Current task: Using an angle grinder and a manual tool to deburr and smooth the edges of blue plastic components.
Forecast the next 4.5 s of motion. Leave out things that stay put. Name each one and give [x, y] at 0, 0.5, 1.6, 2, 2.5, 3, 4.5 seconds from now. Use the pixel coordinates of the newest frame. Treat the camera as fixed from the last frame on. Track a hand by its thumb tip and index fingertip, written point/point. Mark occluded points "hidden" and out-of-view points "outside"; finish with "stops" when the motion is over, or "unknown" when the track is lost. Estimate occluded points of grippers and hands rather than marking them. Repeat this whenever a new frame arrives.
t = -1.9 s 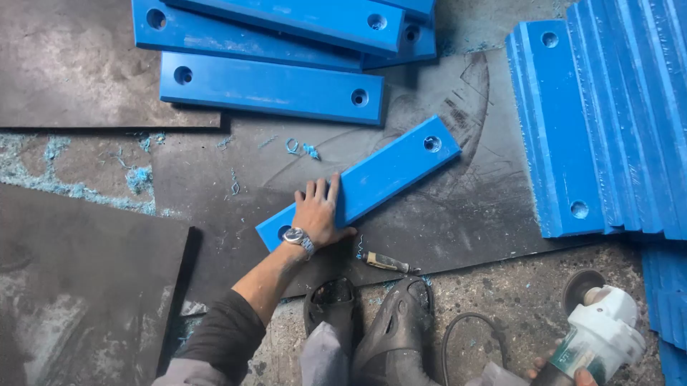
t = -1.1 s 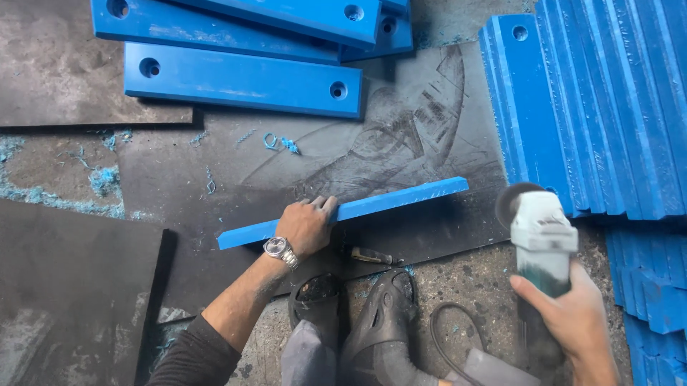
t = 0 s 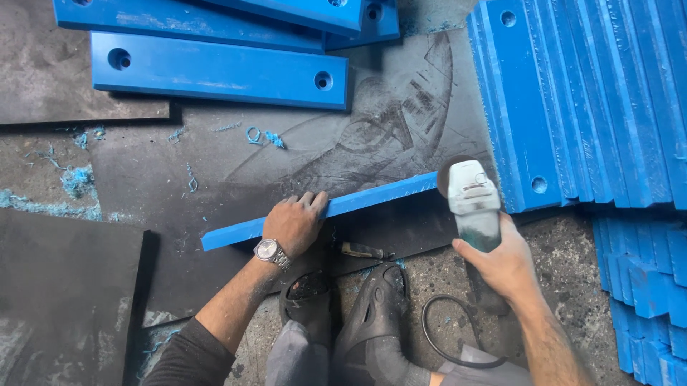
blue plastic bar with two holes: [328, 209] [329, 207] [347, 204] [381, 196] stops
white and green angle grinder: [478, 226] [457, 226] [504, 251] [460, 229] [350, 256] [447, 242] [436, 249]
left hand: [318, 218]/[321, 192] [315, 216]/[319, 194] [254, 232]/[245, 215] [285, 236]/[290, 209] [271, 235]/[279, 209] [282, 230]/[278, 210] [275, 233]/[275, 211]
right hand: [456, 243]/[487, 208] [437, 244]/[463, 213] [488, 261]/[500, 241] [443, 245]/[457, 222] [343, 281]/[370, 233] [427, 256]/[451, 230] [418, 263]/[429, 243]

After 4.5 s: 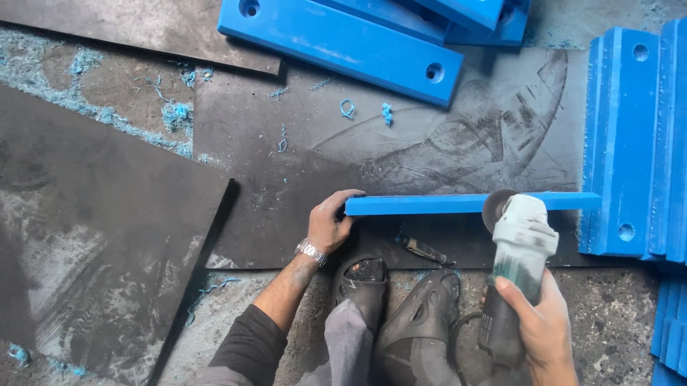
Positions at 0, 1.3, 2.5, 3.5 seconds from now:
blue plastic bar with two holes: [472, 204] [482, 196] [686, 275] [584, 360]
white and green angle grinder: [517, 270] [501, 258] outside outside
left hand: [351, 211]/[359, 190] [369, 205]/[381, 187] [624, 271]/outside [557, 369]/[652, 364]
right hand: [498, 279]/[506, 261] [498, 278]/[505, 241] outside/[673, 364] outside

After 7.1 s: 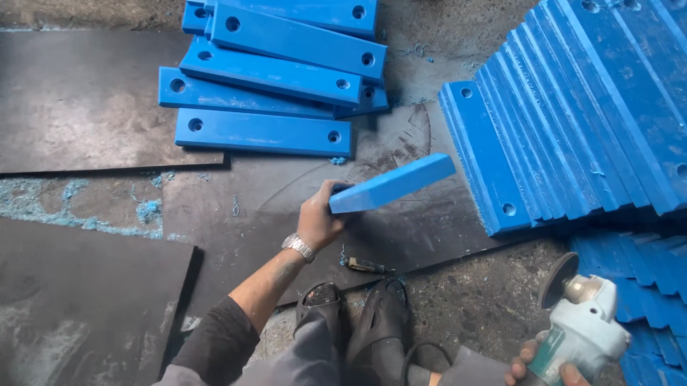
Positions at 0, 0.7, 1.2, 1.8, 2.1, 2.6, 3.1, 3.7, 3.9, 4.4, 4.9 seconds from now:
blue plastic bar with two holes: [386, 187] [349, 220] [352, 228] [353, 226] [349, 226] [393, 210] [387, 208] stops
white and green angle grinder: [572, 341] [515, 249] [483, 239] [409, 247] [462, 236] [472, 241] [394, 245] [403, 242] [347, 258] [383, 249] [354, 260]
left hand: [355, 208]/[344, 186] [346, 229]/[351, 209] [330, 233]/[332, 222] [327, 230]/[329, 222] [306, 238]/[305, 225] [323, 237]/[321, 223] [303, 238]/[310, 218] [307, 237]/[301, 224] [297, 246]/[301, 226] stops
right hand: [567, 361]/[546, 332] [493, 251]/[515, 237] [463, 242]/[475, 235] [396, 254]/[415, 240] [442, 243]/[454, 236] [456, 245]/[464, 238] [378, 252]/[397, 237] [384, 247]/[398, 235] [330, 269]/[352, 250] [362, 260]/[379, 241] [336, 273]/[358, 253]

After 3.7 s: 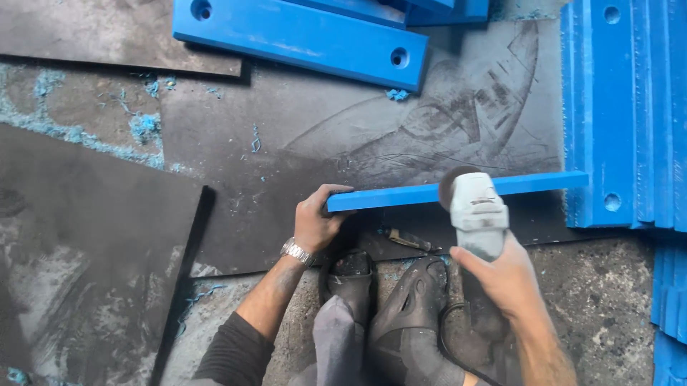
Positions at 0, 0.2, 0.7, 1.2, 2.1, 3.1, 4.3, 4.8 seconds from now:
blue plastic bar with two holes: [457, 191] [464, 195] [463, 197] [464, 196] [459, 192] [474, 192] [400, 193] [648, 341]
white and green angle grinder: [482, 244] [403, 252] [456, 253] [414, 256] [423, 262] [579, 252] [610, 314] [636, 377]
left hand: [351, 206]/[347, 189] [337, 213]/[346, 190] [337, 212]/[346, 192] [340, 212]/[346, 191] [332, 210]/[334, 185] [365, 214]/[369, 186] [291, 209]/[278, 187] [626, 350]/outside
right hand: [456, 248]/[474, 229] [382, 266]/[409, 238] [425, 262]/[448, 235] [389, 272]/[418, 245] [407, 265]/[416, 252] [570, 248]/[560, 244] [610, 317]/[589, 301] outside/[613, 357]

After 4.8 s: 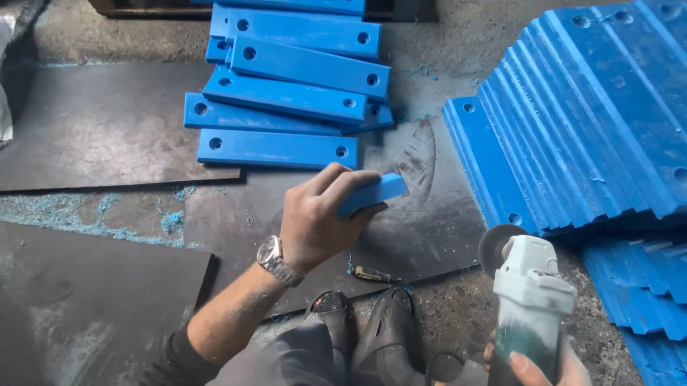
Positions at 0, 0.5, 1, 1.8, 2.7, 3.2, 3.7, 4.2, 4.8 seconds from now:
blue plastic bar with two holes: [370, 193] [350, 239] [351, 244] [348, 239] [356, 239] [366, 241] [374, 221] [368, 219] [378, 207]
white and green angle grinder: [528, 320] [480, 354] [466, 349] [467, 342] [481, 362] [505, 359] [458, 355] [425, 330] [569, 310]
left hand: [378, 207]/[371, 175] [359, 259]/[364, 223] [365, 262]/[370, 230] [365, 258]/[369, 227] [382, 271]/[390, 234] [390, 280]/[401, 242] [380, 233]/[380, 197] [371, 229]/[372, 196] [363, 220]/[362, 189]
right hand: [513, 353]/[518, 316] outside/[472, 327] [450, 381]/[466, 320] [460, 380]/[467, 315] outside/[512, 329] outside/[517, 332] outside/[456, 331] [422, 379]/[428, 312] [588, 358]/[553, 304]

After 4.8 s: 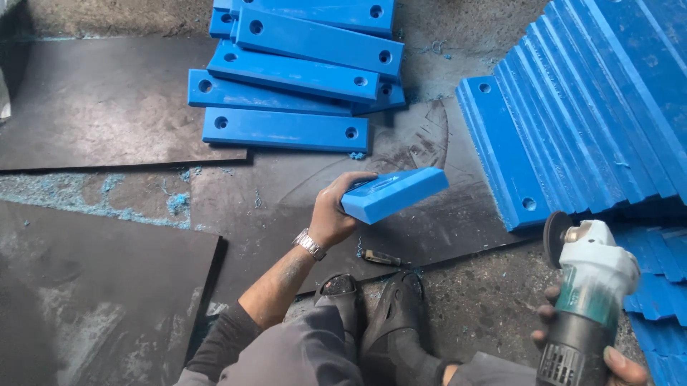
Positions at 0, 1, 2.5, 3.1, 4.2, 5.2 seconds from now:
blue plastic bar with two holes: [390, 194] [367, 208] [336, 239] [323, 244] stops
white and green angle grinder: [586, 300] [479, 229] [465, 219] stops
small manual deburring tool: [383, 258] [383, 258] [374, 252] [397, 212] [399, 225] [396, 219]
left hand: [374, 207]/[374, 176] [366, 215]/[368, 194] [352, 258]/[348, 220] [370, 260]/[362, 215] [374, 260]/[366, 215] [336, 272]/[318, 227]
right hand: [604, 348]/[567, 293] [483, 284]/[506, 239] [378, 280]/[380, 261] [408, 232]/[411, 220] [407, 241]/[424, 244] [407, 240]/[415, 233]

